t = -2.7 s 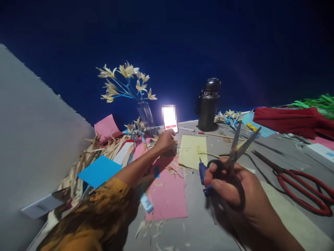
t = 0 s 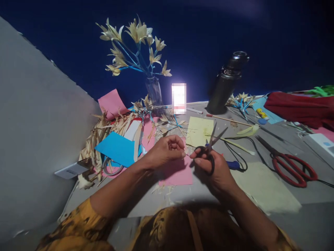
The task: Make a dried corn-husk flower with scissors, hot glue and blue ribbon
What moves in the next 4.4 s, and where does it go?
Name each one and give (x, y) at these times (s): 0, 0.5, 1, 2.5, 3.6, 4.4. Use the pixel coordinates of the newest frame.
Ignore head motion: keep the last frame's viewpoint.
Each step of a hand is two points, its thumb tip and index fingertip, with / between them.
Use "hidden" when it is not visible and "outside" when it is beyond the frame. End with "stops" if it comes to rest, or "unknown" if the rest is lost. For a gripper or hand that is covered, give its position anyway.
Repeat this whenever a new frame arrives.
black-handled scissors: (208, 149) (208, 155) (210, 161) (214, 178) (206, 175) (205, 177)
small corn-husk piece: (187, 155) (189, 168) (191, 178) (189, 183) (184, 194) (185, 196)
left hand: (189, 155)/(183, 149) (194, 173)/(189, 169) (186, 183)/(184, 176) (187, 184)/(183, 182) (182, 197)/(179, 196) (175, 200)/(182, 194)
right hand: (193, 160)/(195, 155) (192, 165)/(195, 160) (195, 174)/(196, 168) (193, 184)/(199, 176) (186, 199)/(194, 183) (186, 199)/(194, 185)

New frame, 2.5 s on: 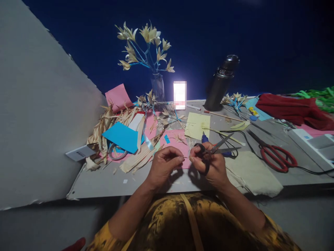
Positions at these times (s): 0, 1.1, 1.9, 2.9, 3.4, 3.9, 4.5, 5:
black-handled scissors: (207, 153) (200, 150) (200, 154) (200, 154) (201, 154) (201, 153) (199, 153) (187, 170)
small corn-husk piece: (186, 158) (182, 165) (182, 167) (186, 166) (185, 168) (183, 162) (181, 157) (175, 152)
left hand: (185, 158)/(181, 158) (180, 166)/(177, 169) (174, 166)/(180, 168) (186, 163)/(183, 168) (183, 166)/(186, 170) (183, 161)/(183, 164) (183, 155)/(180, 158) (179, 152)/(175, 155)
right hand: (189, 158)/(195, 153) (183, 168)/(190, 158) (184, 170)/(190, 161) (183, 168)/(190, 159) (185, 168)/(191, 159) (185, 163)/(190, 158) (186, 162)/(189, 160) (180, 183)/(186, 184)

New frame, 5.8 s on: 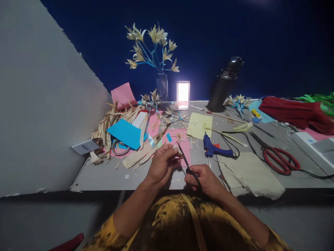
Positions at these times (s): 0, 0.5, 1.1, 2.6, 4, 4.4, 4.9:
black-handled scissors: (188, 167) (205, 148) (190, 161) (201, 148) (206, 148) (204, 148) (190, 164)
small corn-husk piece: (176, 147) (185, 156) (182, 152) (188, 162) (186, 149) (185, 149) (183, 149)
left hand: (180, 149)/(175, 152) (187, 157)/(184, 159) (184, 151)/(180, 152) (190, 163)/(184, 167) (191, 152)/(187, 153) (188, 150)/(184, 153) (187, 152)/(181, 153)
right hand: (182, 177)/(192, 183) (186, 157)/(191, 154) (186, 166)/(187, 175) (187, 164)/(190, 157) (189, 150)/(192, 151) (188, 153)/(191, 154) (185, 172)/(187, 179)

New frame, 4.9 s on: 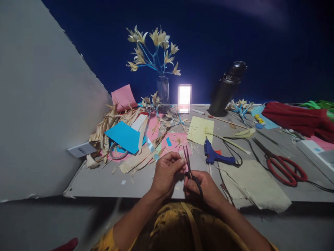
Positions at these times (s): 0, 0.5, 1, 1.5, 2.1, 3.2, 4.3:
black-handled scissors: (189, 173) (189, 175) (189, 175) (189, 175) (190, 176) (207, 159) (196, 185)
small corn-husk piece: (183, 156) (182, 156) (182, 155) (182, 156) (182, 157) (189, 173) (180, 165)
left hand: (187, 160)/(181, 160) (186, 161)/(180, 162) (185, 160)/(181, 161) (185, 161)/(180, 161) (186, 163)/(181, 163) (189, 175)/(184, 175) (183, 163)/(176, 164)
right hand: (184, 181)/(186, 188) (181, 185)/(187, 191) (181, 186)/(188, 191) (180, 188)/(188, 192) (181, 189)/(189, 195) (188, 170)/(192, 166) (195, 201)/(203, 204)

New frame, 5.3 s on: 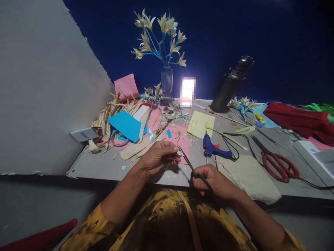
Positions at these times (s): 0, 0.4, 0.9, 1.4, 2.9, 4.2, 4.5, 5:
black-handled scissors: (193, 171) (193, 171) (193, 172) (202, 146) (201, 140) (187, 163) (186, 169) (192, 164)
small corn-husk piece: (179, 152) (178, 152) (179, 152) (185, 152) (176, 145) (180, 113) hidden hidden
left hand: (182, 149)/(175, 151) (181, 148)/(174, 152) (181, 150)/(174, 153) (188, 149)/(184, 155) (177, 148)/(174, 150) (181, 113)/(179, 116) (185, 111)/(186, 113) (177, 98)/(178, 99)
right hand: (190, 184)/(201, 189) (189, 185)/(202, 189) (189, 187)/(203, 190) (183, 154)/(188, 150) (188, 150)/(191, 151) (185, 174)/(182, 170) (186, 179)/(182, 175) (189, 177)/(185, 171)

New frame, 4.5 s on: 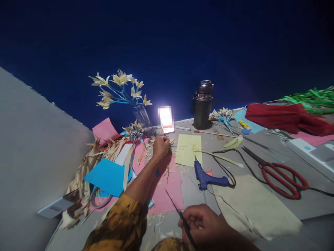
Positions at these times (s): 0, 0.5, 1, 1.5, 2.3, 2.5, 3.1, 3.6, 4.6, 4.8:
black-handled scissors: (183, 219) (187, 213) (188, 208) (185, 209) (183, 211) (182, 210) (191, 176) (181, 211) (185, 179) (186, 179)
long wide corn-husk strip: (127, 167) (127, 167) (127, 167) (127, 167) (128, 168) (123, 166) (165, 208) (152, 200) (161, 205) (163, 204)
narrow corn-husk strip: hidden hidden (126, 209) (131, 209) (138, 210) (138, 210) hidden hidden hidden hidden
left hand: (169, 141)/(171, 143) (155, 135)/(157, 136) (118, 197)/(118, 205) (147, 198)/(149, 201) (127, 180)/(127, 183) (120, 179)/(123, 182) (149, 231)/(144, 234) (132, 231)/(126, 236) (140, 223)/(146, 222) (143, 224)/(149, 219)
right hand: (185, 238)/(180, 231) (186, 237)/(181, 227) (185, 226)/(184, 221) (181, 225)/(181, 220) (177, 229)/(179, 225) (178, 228)/(180, 225) (178, 188)/(182, 181) (180, 234)/(180, 225) (172, 191)/(176, 189) (172, 191)/(179, 189)

